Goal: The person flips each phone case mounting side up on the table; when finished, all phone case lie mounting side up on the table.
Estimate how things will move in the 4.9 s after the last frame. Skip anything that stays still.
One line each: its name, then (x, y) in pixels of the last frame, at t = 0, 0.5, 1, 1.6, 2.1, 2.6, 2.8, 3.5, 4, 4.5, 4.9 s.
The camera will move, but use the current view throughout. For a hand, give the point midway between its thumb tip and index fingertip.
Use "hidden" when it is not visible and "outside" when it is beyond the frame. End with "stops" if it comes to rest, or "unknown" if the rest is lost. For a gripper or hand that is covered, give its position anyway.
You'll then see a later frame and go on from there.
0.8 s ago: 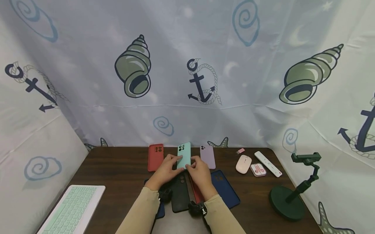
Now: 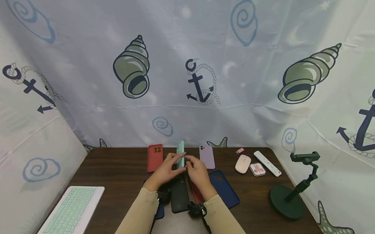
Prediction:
left hand: (180, 161) (178, 159) (172, 161) (169, 164) (169, 164) (184, 159) (191, 158) (200, 159) stops
right hand: (181, 158) (177, 168) (177, 169) (179, 168) (179, 168) (189, 161) (197, 158) (208, 160) (207, 160) stops

